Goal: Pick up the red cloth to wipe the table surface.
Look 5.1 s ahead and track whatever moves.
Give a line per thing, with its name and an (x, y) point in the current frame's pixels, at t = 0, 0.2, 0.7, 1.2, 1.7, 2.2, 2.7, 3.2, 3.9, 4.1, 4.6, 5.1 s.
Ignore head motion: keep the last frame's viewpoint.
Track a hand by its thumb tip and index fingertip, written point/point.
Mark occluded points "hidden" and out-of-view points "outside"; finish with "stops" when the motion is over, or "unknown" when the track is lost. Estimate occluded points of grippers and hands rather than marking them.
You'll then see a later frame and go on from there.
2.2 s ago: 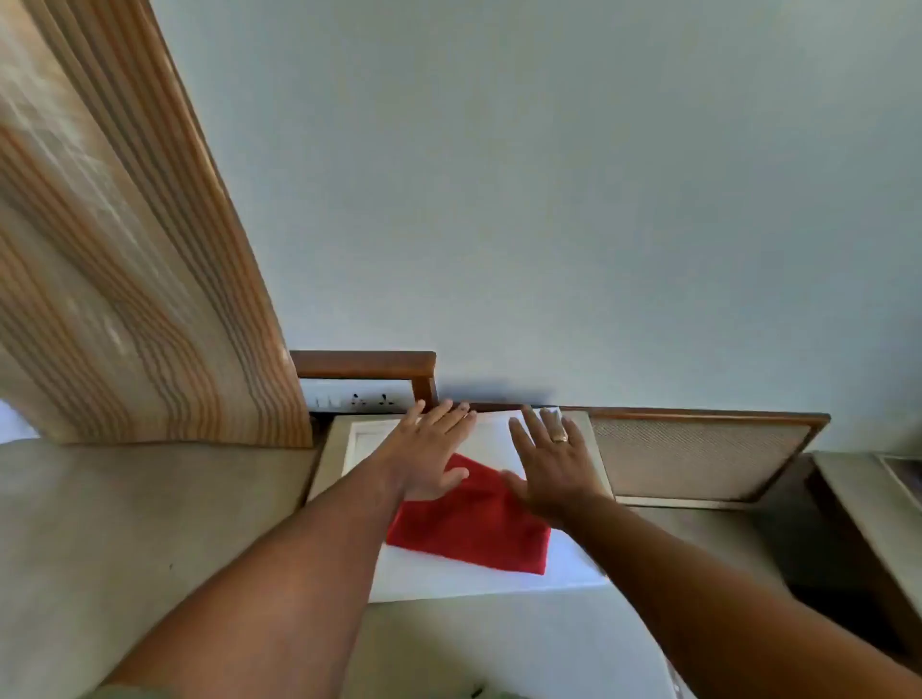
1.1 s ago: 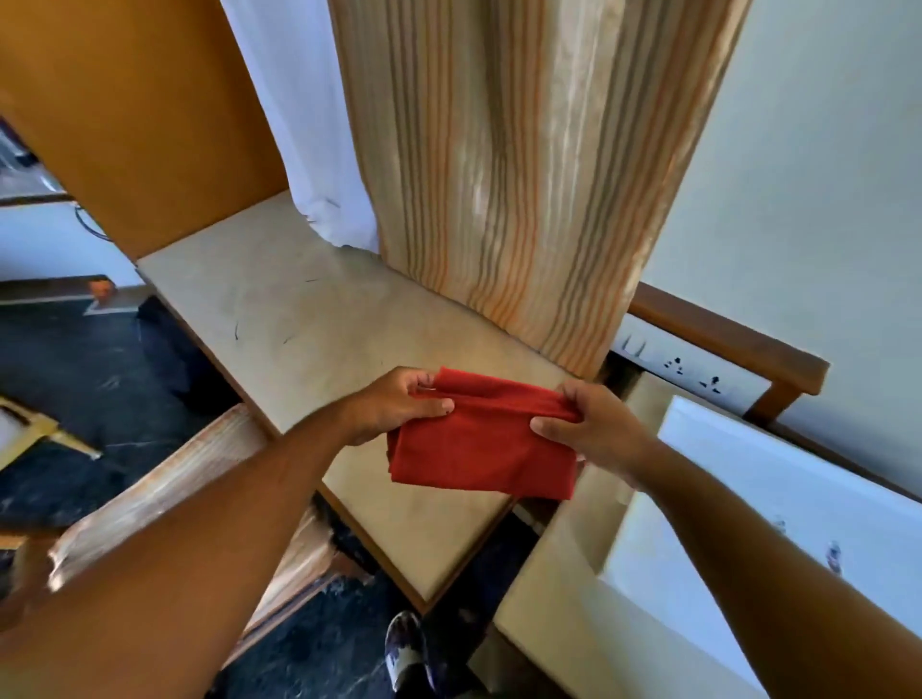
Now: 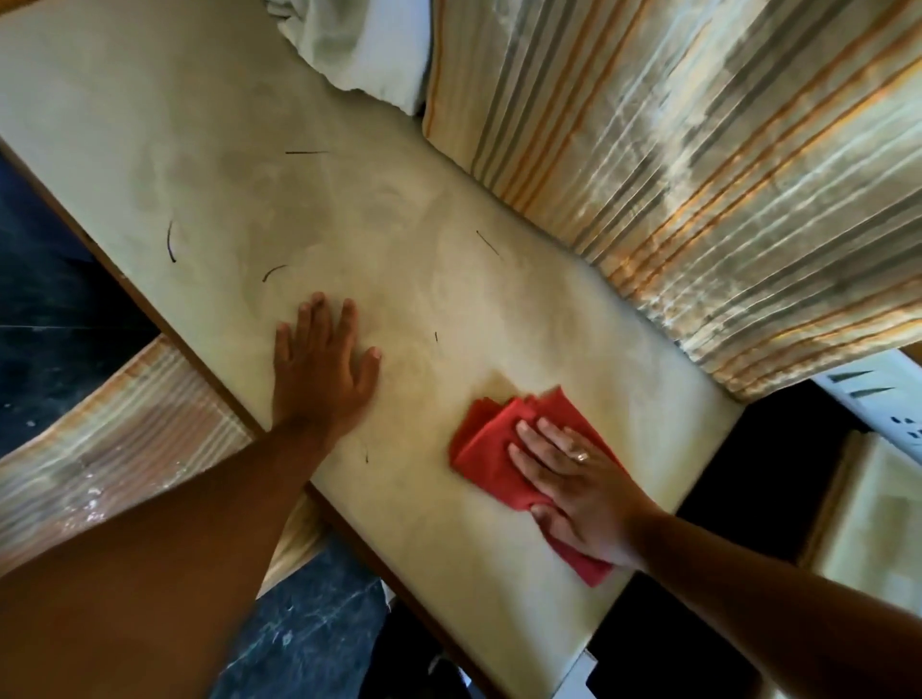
red cloth: (540, 468) (599, 387) (562, 303) (532, 275) (552, 324) (491, 327) (467, 328) (454, 312) (340, 366) (421, 282) (293, 248) (269, 192)
left hand: (372, 351)/(345, 304) (370, 349)/(345, 304) (372, 352)/(348, 305) (374, 363)/(348, 314) (262, 262)/(243, 208) (229, 220)/(217, 170) (230, 221)/(221, 175) (228, 215)/(220, 171) (229, 224)/(223, 181) (229, 222)/(223, 180) (150, 174)/(122, 129) (147, 154)/(129, 118)
right hand: (531, 505)/(512, 444) (573, 394)/(578, 354) (535, 301)/(549, 258) (517, 272)/(528, 234) (538, 326)/(549, 287) (479, 333)/(484, 296) (450, 338)/(454, 300) (415, 320)/(436, 282) (287, 405)/(296, 349) (376, 307)/(409, 252) (287, 264)/(268, 233) (276, 206)/(254, 179)

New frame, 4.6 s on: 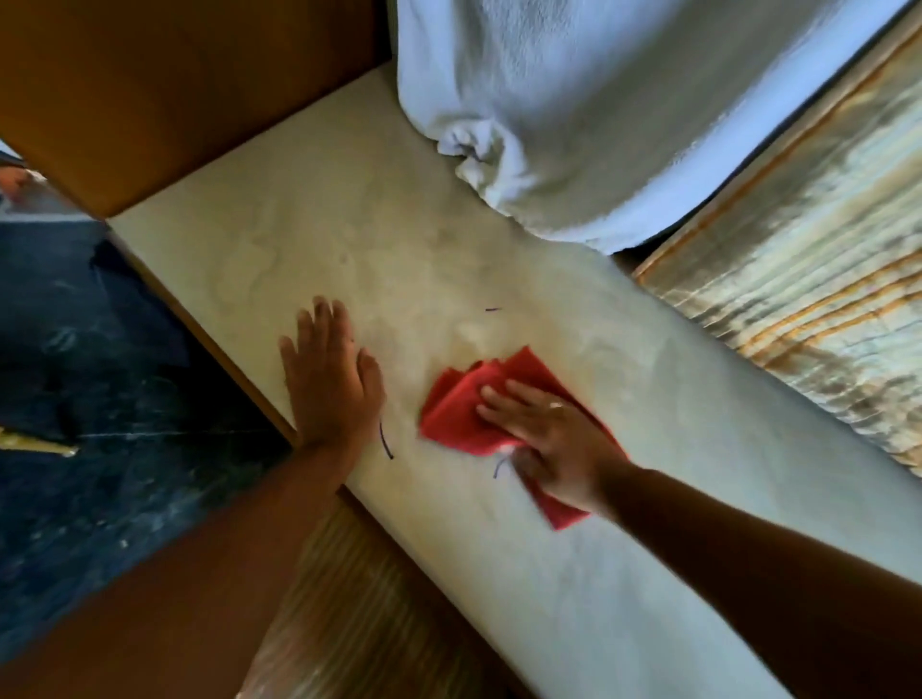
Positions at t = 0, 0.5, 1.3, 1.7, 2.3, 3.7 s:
red cloth: (516, 425) (472, 352) (403, 421) (436, 339) (464, 475) (506, 517)
left hand: (361, 352)/(330, 303) (342, 318)/(317, 277) (339, 319)/(319, 276) (336, 318)/(319, 274) (338, 320)/(321, 275) (471, 496)/(426, 448)
right hand: (511, 445)/(484, 407) (479, 366)/(453, 337) (401, 449)/(371, 429) (417, 360)/(398, 321) (460, 525)/(420, 472) (548, 530)/(578, 467)

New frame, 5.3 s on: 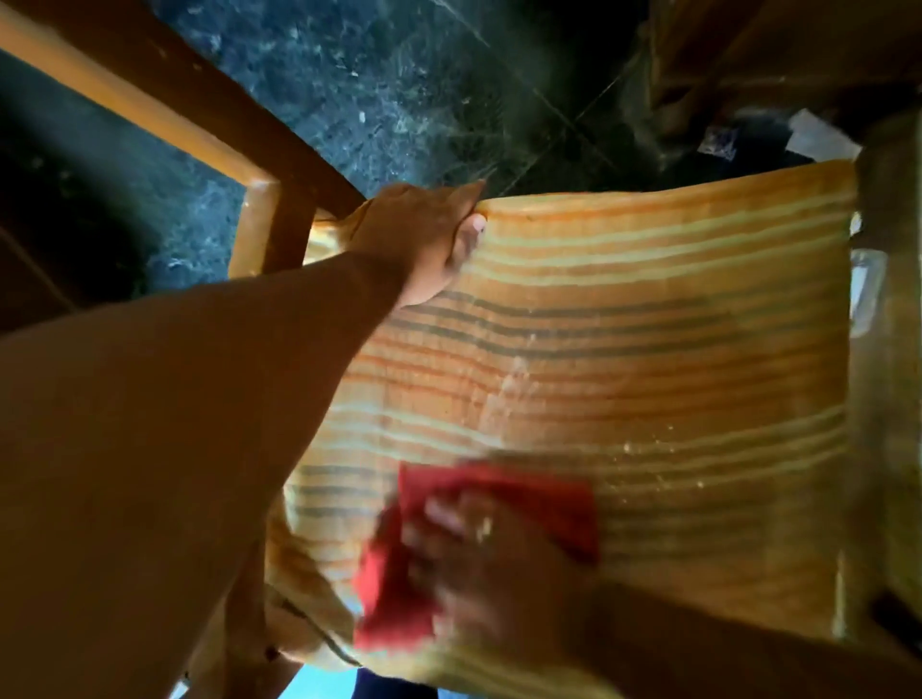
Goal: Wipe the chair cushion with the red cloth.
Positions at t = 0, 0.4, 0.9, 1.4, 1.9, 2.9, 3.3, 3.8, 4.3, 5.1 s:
red cloth: (468, 540) (612, 509) (432, 532) (752, 332) (718, 605) (799, 325) (660, 646) (648, 565) (747, 301) (526, 387)
left hand: (476, 214)/(478, 179) (536, 227)/(521, 203) (537, 202)/(520, 198) (536, 290)/(545, 216) (612, 310)/(606, 216) (678, 283)/(700, 219) (683, 285)/(699, 221) (575, 275)/(576, 202) (478, 237)/(478, 175) (401, 450)/(363, 386)
right hand: (450, 510)/(428, 478) (619, 536)/(573, 512) (381, 585)/(365, 542) (706, 319)/(702, 287) (719, 628)/(674, 576) (783, 312)/(794, 298) (606, 658)/(600, 619) (594, 568)/(601, 556) (703, 272)/(718, 259) (466, 405)/(477, 393)

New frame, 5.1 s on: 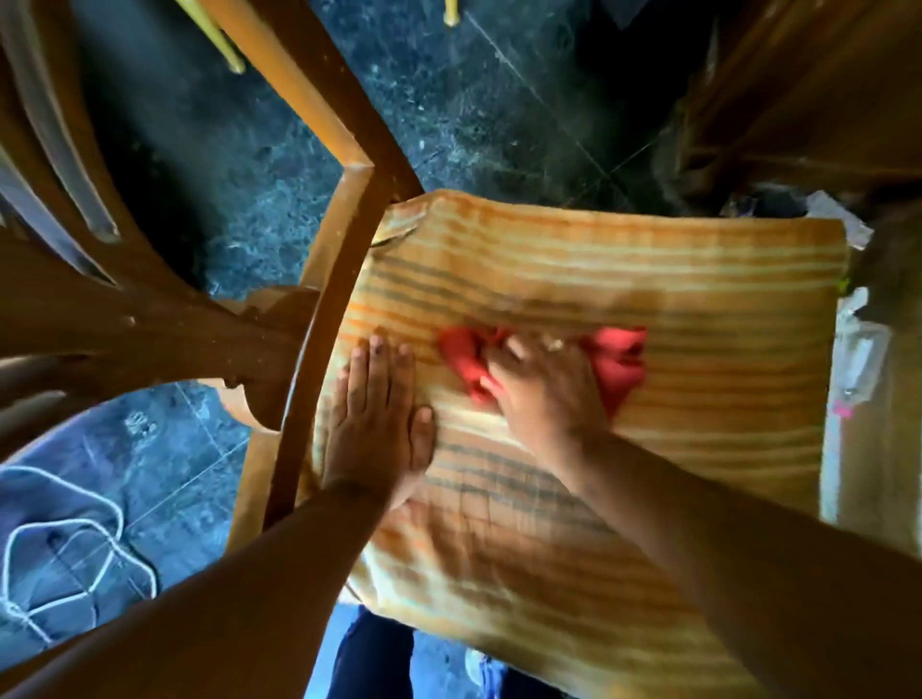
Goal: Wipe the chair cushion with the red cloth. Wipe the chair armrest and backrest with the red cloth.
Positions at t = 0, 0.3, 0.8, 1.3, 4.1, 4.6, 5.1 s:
red cloth: (542, 368) (635, 520) (427, 540) (611, 309) hidden hidden hidden
left hand: (424, 410)/(399, 352) (506, 292)/(510, 227) (524, 225)/(535, 189) (508, 224)/(512, 182) unknown
right hand: (488, 375)/(498, 369) (580, 505)/(582, 495) (408, 458)/(415, 456) (568, 341)/(559, 284) unknown

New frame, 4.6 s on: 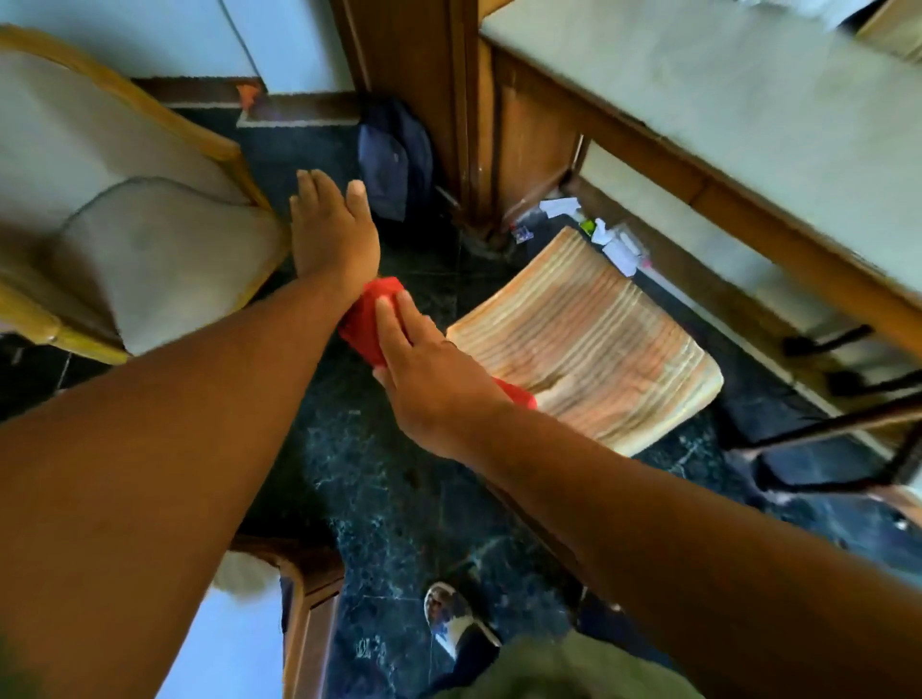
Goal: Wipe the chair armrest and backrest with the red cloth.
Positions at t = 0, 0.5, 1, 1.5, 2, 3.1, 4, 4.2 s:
red cloth: (411, 353) (510, 455) (470, 399) (396, 295) (407, 300) (399, 280) (403, 324) (380, 309)
left hand: (351, 185)/(310, 174) (347, 182)/(311, 171) (384, 208)/(391, 156) (382, 207)/(413, 185) (378, 207)/(409, 194) (374, 202)/(414, 185) (371, 193)/(412, 172) (363, 181)/(409, 167)
right hand: (376, 359)/(390, 286) (469, 415)/(459, 355) (450, 376)/(440, 355) (399, 309)/(391, 294) (412, 327)/(395, 323) (392, 269)/(384, 259) (325, 355)/(341, 309) (318, 328)/(338, 268)

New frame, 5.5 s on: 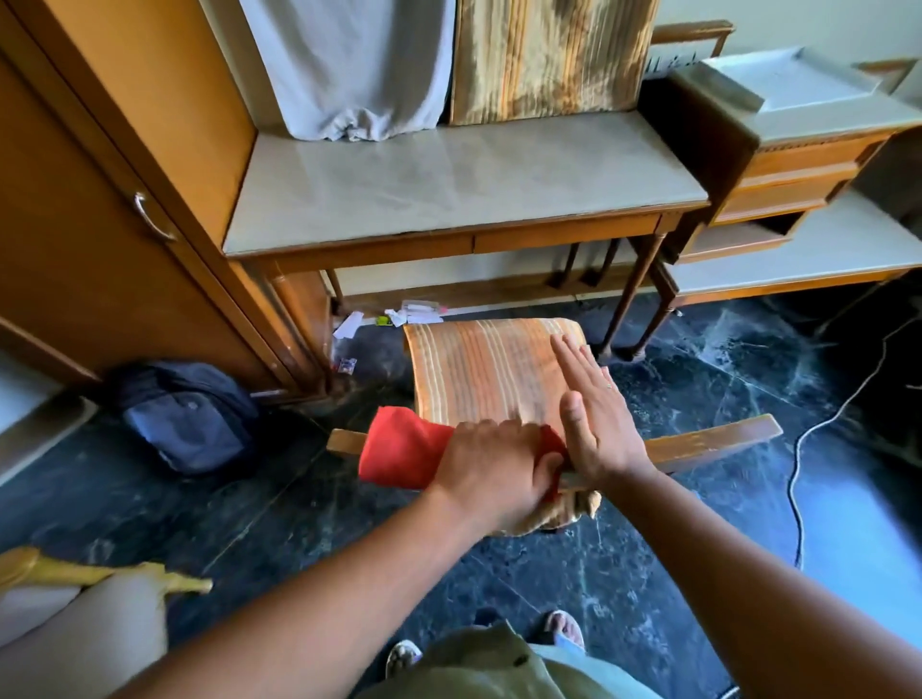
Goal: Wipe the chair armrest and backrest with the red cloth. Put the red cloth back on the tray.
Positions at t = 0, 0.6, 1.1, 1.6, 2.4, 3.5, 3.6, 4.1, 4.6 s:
red cloth: (447, 454) (431, 427) (421, 410) (343, 483) (455, 448) (814, 315) (814, 302) (829, 177) (820, 52)

